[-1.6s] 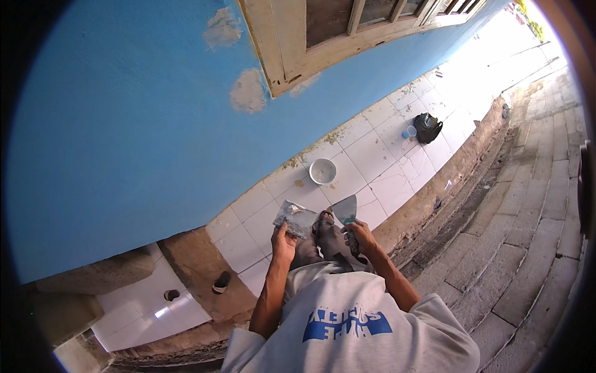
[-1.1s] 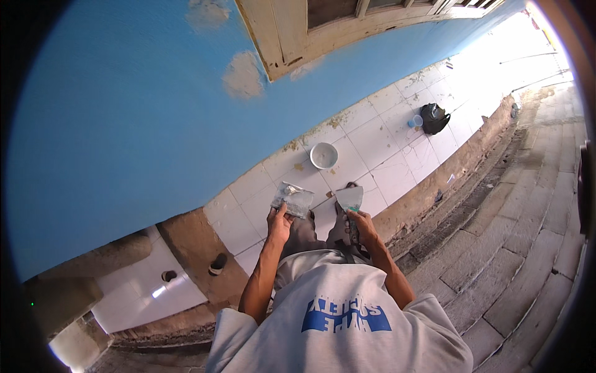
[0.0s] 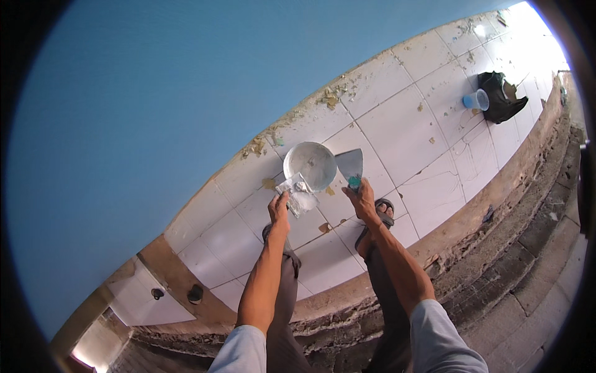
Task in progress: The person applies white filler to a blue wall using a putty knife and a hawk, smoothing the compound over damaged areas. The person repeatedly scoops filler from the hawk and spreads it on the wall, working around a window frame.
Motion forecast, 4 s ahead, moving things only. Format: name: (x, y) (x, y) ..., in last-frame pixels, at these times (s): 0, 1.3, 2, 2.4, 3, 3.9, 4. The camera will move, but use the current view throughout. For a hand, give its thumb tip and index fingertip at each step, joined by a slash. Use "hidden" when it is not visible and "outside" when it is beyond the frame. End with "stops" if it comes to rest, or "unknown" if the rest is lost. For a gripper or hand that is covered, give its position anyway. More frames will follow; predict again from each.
putty knife with green handle: (351, 169) (486, 246) (535, 229) (564, 206) hidden hidden hidden
rectangular metal hawk plate: (298, 195) (385, 280) (471, 249) (528, 207) hidden hidden hidden
round white filler bowl: (310, 166) (426, 273) (502, 245) (548, 211) hidden hidden hidden
left hand: (286, 193)/(287, 194) (374, 274)/(360, 264) (471, 234)/(452, 238) (532, 187)/(516, 184) unknown
right hand: (345, 191)/(351, 182) (465, 282)/(467, 270) (522, 259)/(521, 253) (557, 235)/(553, 231) unknown

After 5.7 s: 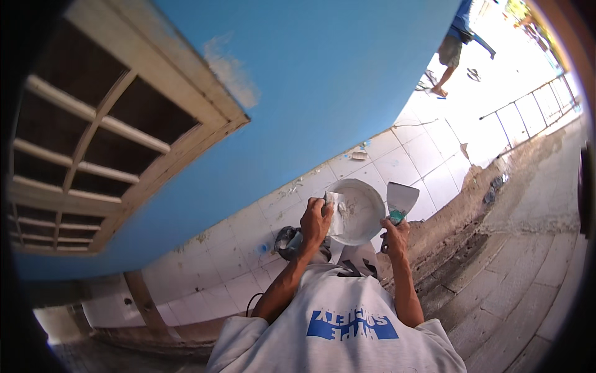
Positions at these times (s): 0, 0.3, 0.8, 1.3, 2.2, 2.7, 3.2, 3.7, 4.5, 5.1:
putty knife with green handle: (399, 203) (379, 198) (372, 186) (357, 181) (286, 256) (288, 253) (254, 286) (221, 284) (225, 243) (234, 231)
rectangular metal hawk plate: (333, 214) (318, 226) (322, 228) (323, 235) (266, 296) (270, 298) (250, 324) (217, 320) (213, 267) (214, 248)
round white filler bowl: (355, 212) (338, 219) (340, 217) (335, 220) (273, 286) (277, 286) (253, 314) (220, 312) (218, 262) (224, 251)
left hand: (331, 205)/(323, 203) (312, 219)/(304, 219) (314, 224)/(307, 226) (315, 233)/(309, 237) (257, 295)/(255, 296) (259, 298)/(259, 299) (242, 325)/(244, 326) (210, 321)/(214, 323) (208, 267)/(210, 269) (209, 249)/(211, 250)
right hand: (385, 220)/(388, 220) (370, 220)/(372, 217) (368, 209)/(369, 207) (360, 204)/(360, 200) (293, 276)/(296, 272) (293, 273)/(294, 265) (263, 302)/(264, 295) (228, 301)/(231, 294) (229, 257)/(230, 252) (235, 238)/(238, 235)

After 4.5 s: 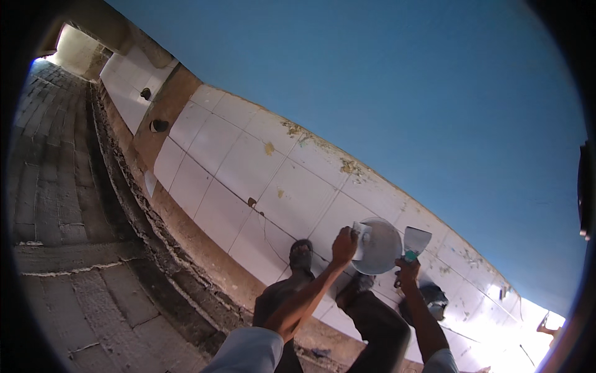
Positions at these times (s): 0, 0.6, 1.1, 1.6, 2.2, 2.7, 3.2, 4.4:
putty knife with green handle: (415, 244) (408, 223) (403, 215) (400, 220) (443, 199) (452, 183) (461, 199) (447, 196)
rectangular metal hawk plate: (360, 241) (368, 207) (382, 201) (374, 193) (350, 201) (321, 201) (323, 206) (325, 210)
round white filler bowl: (376, 246) (375, 226) stops
left hand: (354, 232)/(350, 233) (363, 198)/(360, 199) (377, 190)/(373, 192) (368, 184)/(367, 186) (346, 187)/(348, 185) (313, 189)/(315, 190) (317, 194)/(319, 189) (318, 196)/(320, 195)
right hand: (396, 261)/(403, 258) (399, 231)/(402, 231) (412, 229)/(408, 218) (406, 232)/(405, 221) (428, 210)/(445, 202) (437, 194)/(450, 188) (441, 204)/(461, 202) (430, 202)/(449, 200)

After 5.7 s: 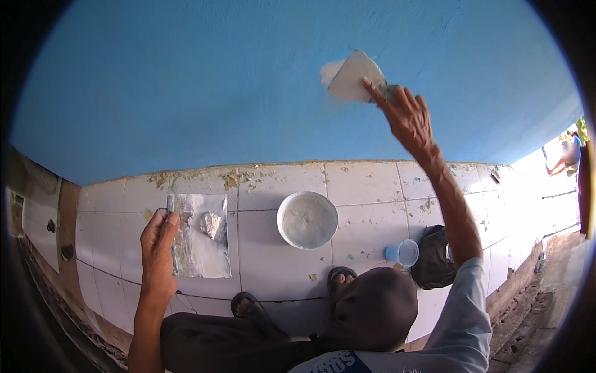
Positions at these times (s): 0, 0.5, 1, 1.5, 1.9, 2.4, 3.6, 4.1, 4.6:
putty knife with green handle: (359, 80) (411, 92) (364, 75) (375, 73) (342, 97) (313, 82) (346, 88) (261, 113) (237, 132)
rectangular metal hawk plate: (200, 235) (201, 237) (201, 235) (208, 231) (206, 235) (198, 241) (172, 239) (167, 242) (180, 232)
left hand: (175, 216)/(177, 225) (174, 219)/(179, 217) (175, 217)/(179, 214) (184, 209)/(189, 217) (182, 217)/(185, 218) (175, 219)/(177, 227) (143, 225)/(155, 218) (139, 230)/(149, 224) (152, 218)/(162, 216)
right hand: (384, 106)/(367, 85) (419, 117)/(414, 93) (359, 109)/(366, 77) (378, 109)/(381, 77) (338, 128)/(350, 98) (297, 116)/(313, 88) (326, 95)/(350, 88) (249, 133)/(274, 107) (242, 158)/(251, 125)

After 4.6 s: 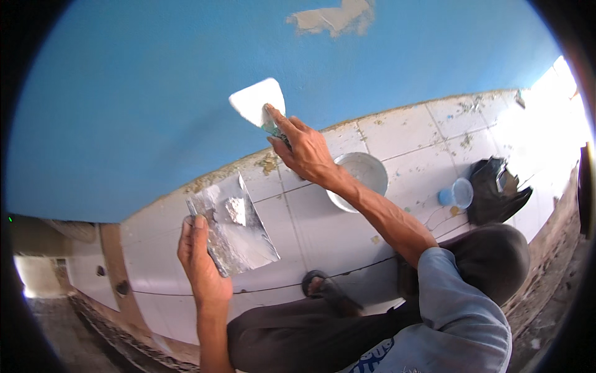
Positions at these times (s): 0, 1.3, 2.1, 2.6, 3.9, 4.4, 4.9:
putty knife with green handle: (264, 108) hidden (327, 22) (419, 7) (332, 73) (355, 48) (366, 52)
rectangular metal hawk plate: (233, 225) (270, 202) (251, 217) (256, 215) (236, 225) (233, 231) (237, 230)
left hand: (198, 219)/(208, 213) (220, 195)/(224, 189) (217, 207)/(226, 204) (223, 203)/(231, 201) (209, 218)/(217, 214) stops
right hand: (276, 133)/(276, 97) outside (345, 19)/(354, 17) (438, 11)/(446, 11) (326, 99)/(341, 69) (332, 60)/(359, 46) (342, 62)/(367, 54)

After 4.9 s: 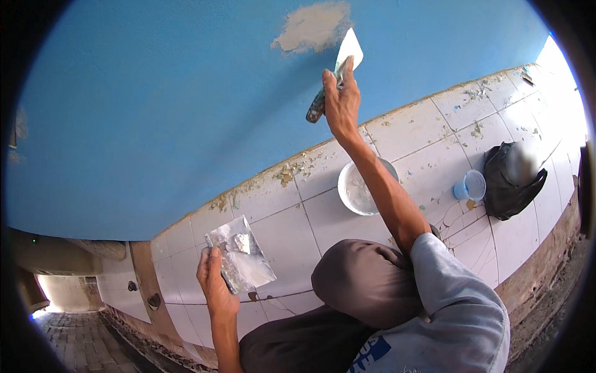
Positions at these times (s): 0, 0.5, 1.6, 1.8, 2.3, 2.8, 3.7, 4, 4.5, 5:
putty knife with green handle: (346, 59) (291, 96) (279, 219) (280, 221) (369, 69) (328, 37) (343, 44) (301, 54) (318, 90) (315, 39)
left hand: (214, 249)/(221, 243) (215, 248)/(222, 246) (220, 248)/(229, 251) (220, 245)/(229, 249) (218, 245)/(224, 256) (216, 250)/(223, 249) stops
right hand: (323, 76)/(349, 60) (286, 123)/(303, 88) (327, 229)/(288, 216) (329, 225)/(292, 217) (371, 106)/(373, 74) (330, 73)/(332, 39) (321, 64)/(346, 46) (270, 85)/(305, 50) (295, 127)/(317, 93) (281, 65)/(314, 42)

